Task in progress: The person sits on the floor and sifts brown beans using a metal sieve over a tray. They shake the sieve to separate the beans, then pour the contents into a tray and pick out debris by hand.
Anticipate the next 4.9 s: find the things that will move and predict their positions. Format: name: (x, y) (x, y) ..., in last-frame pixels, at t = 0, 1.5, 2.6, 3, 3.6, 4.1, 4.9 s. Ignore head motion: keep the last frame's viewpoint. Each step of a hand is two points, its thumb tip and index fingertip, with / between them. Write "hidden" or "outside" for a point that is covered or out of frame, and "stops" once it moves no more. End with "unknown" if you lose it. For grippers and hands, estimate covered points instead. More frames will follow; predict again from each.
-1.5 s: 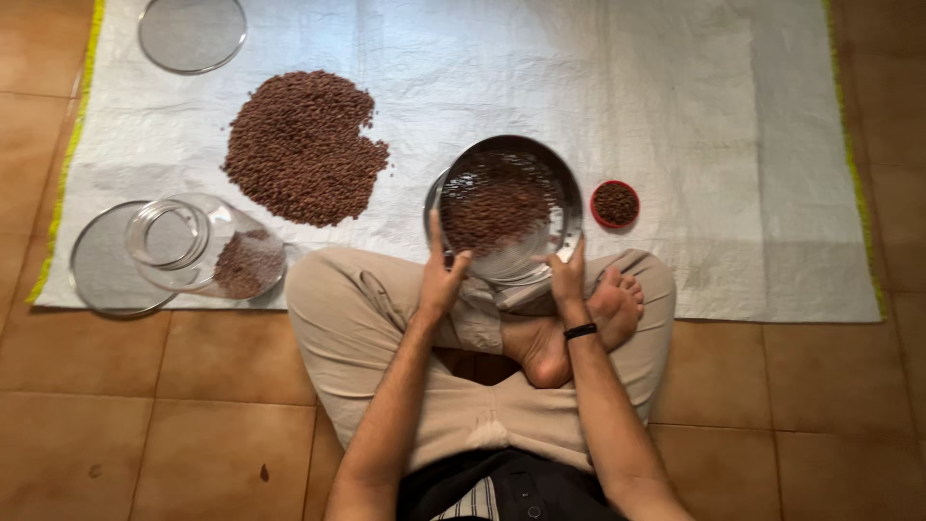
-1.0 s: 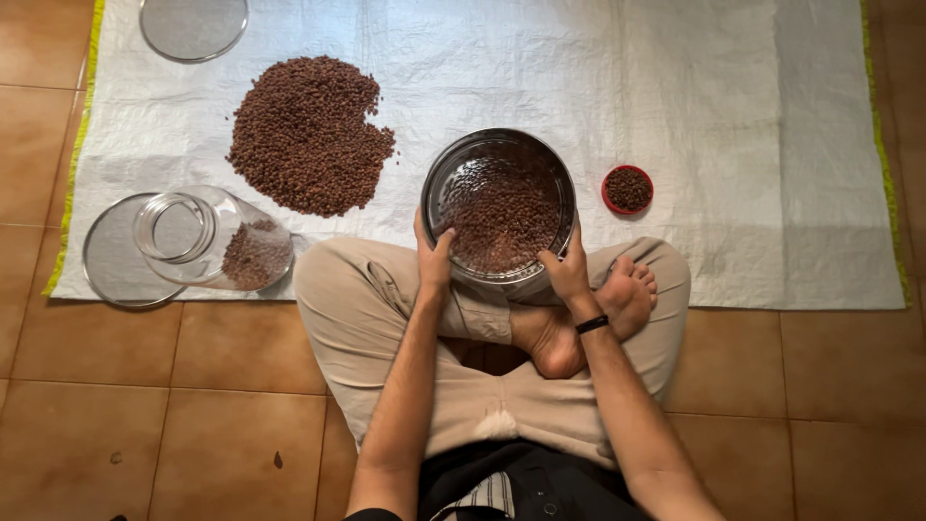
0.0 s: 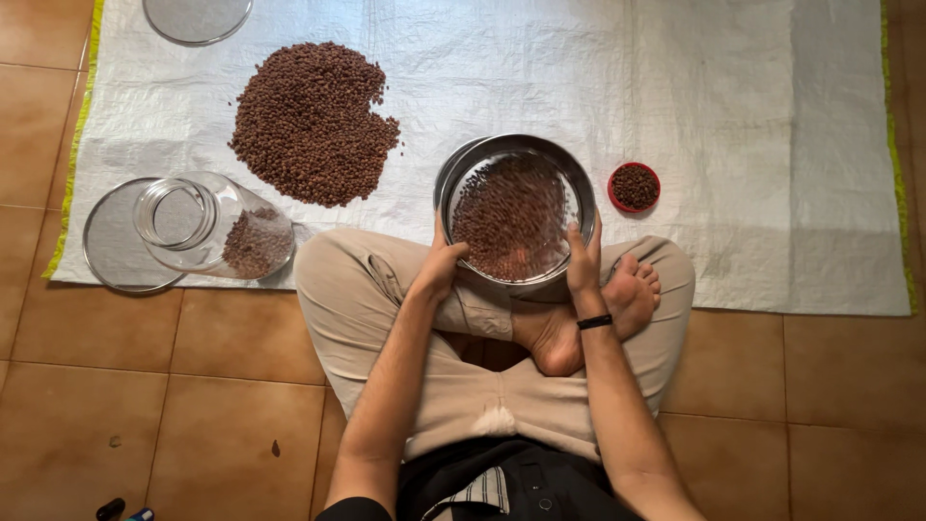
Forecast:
left hand: (467, 249)/(444, 193) (466, 249)/(438, 196) (444, 222)/(435, 199) (446, 224)/(442, 202) (434, 222)/(431, 200) (412, 216)/(428, 196) (420, 219)/(433, 194)
right hand: (572, 223)/(588, 199) (576, 219)/(590, 203) (576, 235)/(590, 205) (572, 235)/(586, 202) (565, 241)/(581, 210) (552, 250)/(574, 215) (560, 249)/(578, 219)

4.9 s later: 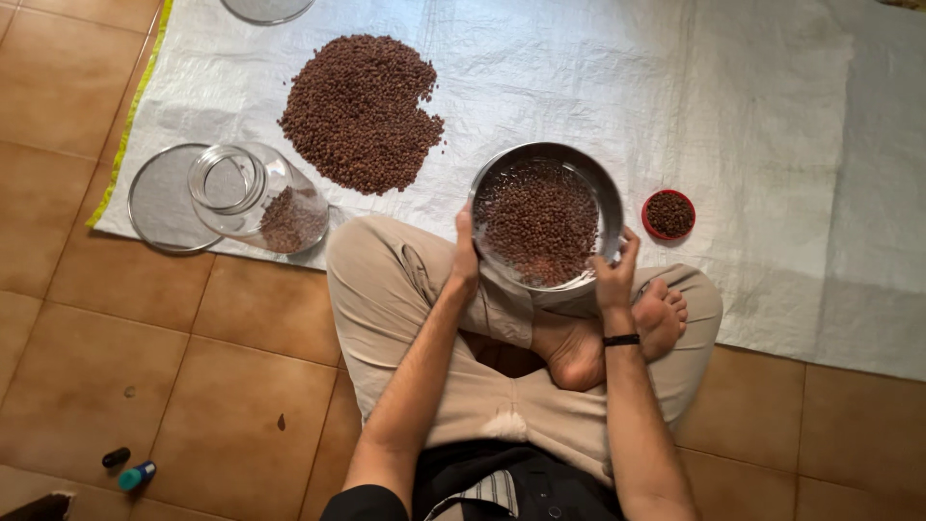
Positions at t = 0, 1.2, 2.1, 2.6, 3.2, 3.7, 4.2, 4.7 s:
round metal sieve: (546, 219) (564, 222) (564, 226) (550, 227) (563, 227) (556, 225) (548, 208) (477, 160)
left hand: (462, 213)/(476, 191) (480, 225)/(488, 210) (481, 227)/(489, 219) (484, 224)/(482, 214) (500, 230)/(493, 209) (496, 232)/(486, 206) (500, 244)/(470, 191) (448, 214)/(409, 175)
right hand: (595, 259)/(617, 231) (615, 255)/(627, 229) (626, 251)/(628, 232) (615, 247)/(616, 236) (616, 260)/(629, 235) (606, 263)/(624, 232) (598, 239)/(617, 213) (600, 178)/(607, 158)

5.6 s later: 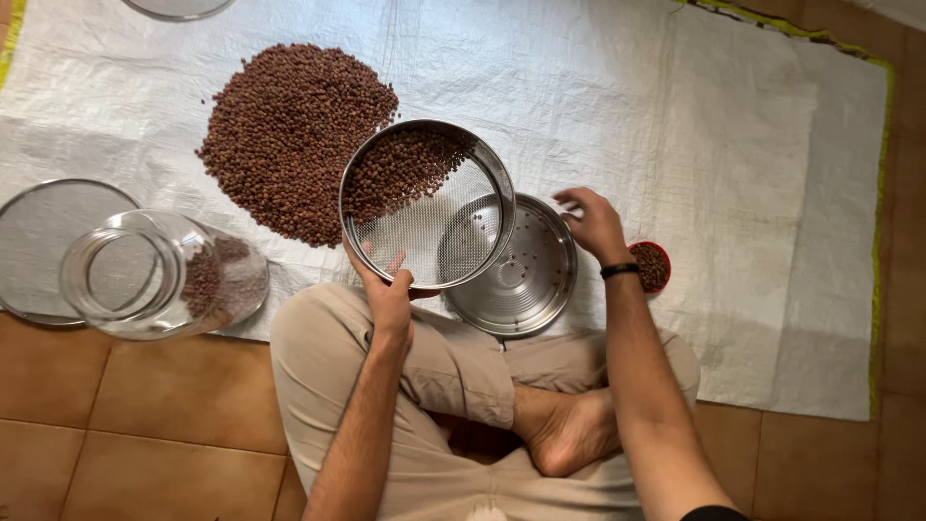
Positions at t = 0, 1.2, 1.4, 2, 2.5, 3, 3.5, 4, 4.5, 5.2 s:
round metal sieve: (427, 204) (428, 231) (470, 252) (512, 275) (513, 271) (463, 227) (439, 225) (527, 250) (534, 251) (541, 243)
round steel tray: (508, 265) (639, 221) (690, 221) (646, 261) (579, 309) (736, 175) (528, 236) (535, 260) stops
left hand: (409, 277)/(348, 235) (400, 298)/(339, 247) (425, 315)/(375, 252) (463, 319)/(424, 256) (463, 309)/(421, 252) (433, 298)/(374, 251) (411, 300)/(344, 258) (478, 303)/(434, 247) (482, 269)/(454, 227) (480, 267)/(464, 212)
right hand: (560, 215)/(555, 199) (680, 272)/(711, 242) (741, 276)/(776, 244) (751, 291)/(783, 271) (717, 313)/(716, 320) (752, 255)/(790, 241) (591, 248)/(603, 221) (625, 251)/(594, 234) (612, 256)/(598, 243) (607, 263)/(615, 236)

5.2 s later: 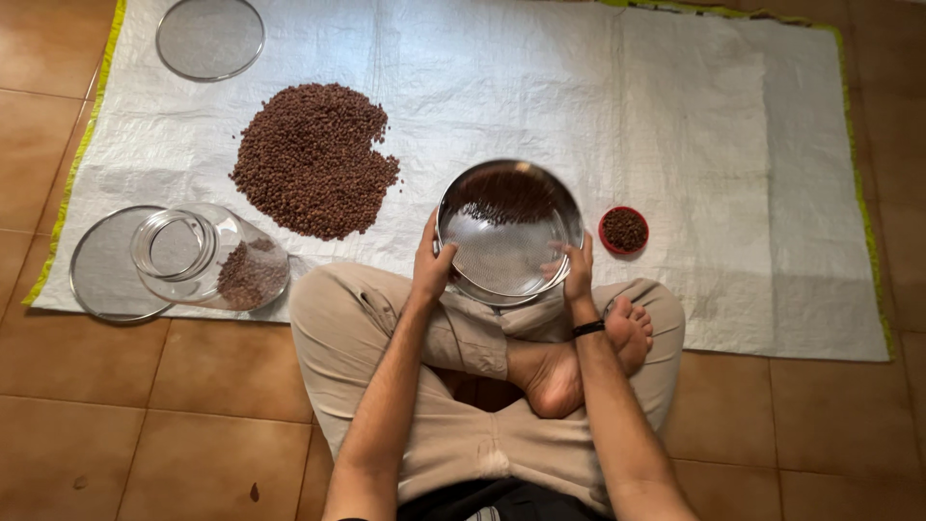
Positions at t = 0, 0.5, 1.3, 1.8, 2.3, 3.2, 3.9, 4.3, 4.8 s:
right hand: (573, 246)/(578, 225) (570, 248)/(576, 225) (572, 247)/(579, 225) (567, 252)/(573, 229) (564, 257)/(564, 239) (564, 255)/(565, 236) (567, 261)/(572, 237) (566, 259)/(570, 235) (562, 266)/(575, 238)

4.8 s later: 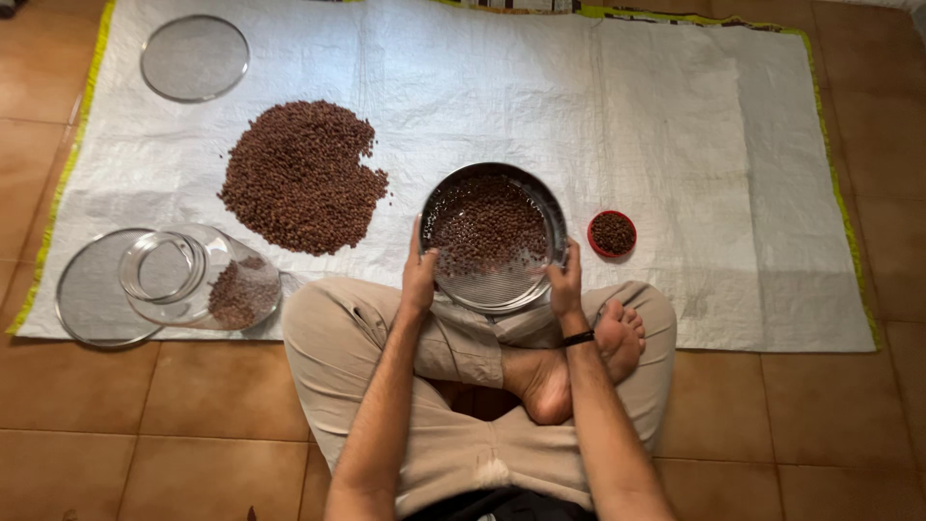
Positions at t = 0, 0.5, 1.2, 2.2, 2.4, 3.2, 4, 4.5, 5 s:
left hand: (439, 247)/(416, 210) (430, 246)/(411, 214) (410, 237)/(417, 218) (434, 242)/(426, 229) (419, 236)/(425, 219) (439, 246)/(429, 220) (445, 244)/(433, 217) (442, 248)/(430, 217) (435, 253)/(426, 221)
right hand: (554, 262)/(565, 233) (543, 258)/(555, 230) (540, 256)/(546, 241) (552, 244)/(546, 240) (550, 249)/(547, 245) (554, 251)/(551, 238) (558, 250)/(557, 235) (562, 258)/(564, 240) (565, 262)/(574, 239)

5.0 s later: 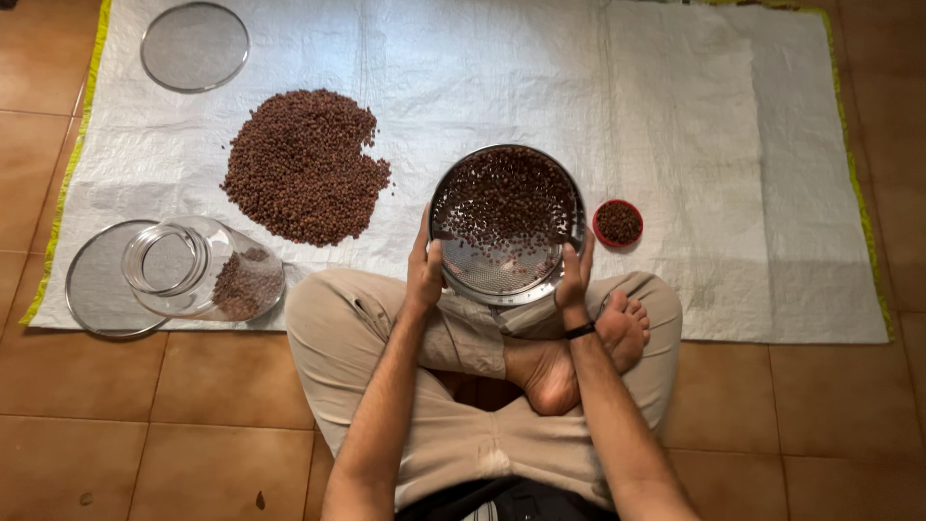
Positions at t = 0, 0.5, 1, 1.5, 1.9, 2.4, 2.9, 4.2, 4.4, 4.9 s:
round metal sieve: (506, 221) (509, 229) (501, 237) (516, 231) (512, 225) (499, 232) (515, 198) (484, 204) (497, 217) (527, 243)
left hand: (436, 244)/(427, 210) (436, 255)/(427, 215) (439, 242)/(430, 220) (400, 237)/(397, 233) (402, 301)/(397, 289) (419, 281)/(418, 281) (387, 311)/(381, 305) (403, 234)/(409, 238) (452, 231)/(446, 218) (452, 256)/(436, 228)
right hand: (570, 251)/(580, 227) (572, 253)/(585, 230) (558, 251)/(556, 239) (558, 266)/(567, 240) (548, 262)/(570, 232) (542, 261)/(555, 236) (536, 249)/(561, 235) (534, 247)/(548, 226) (547, 259)/(565, 232) (581, 288)/(600, 256)

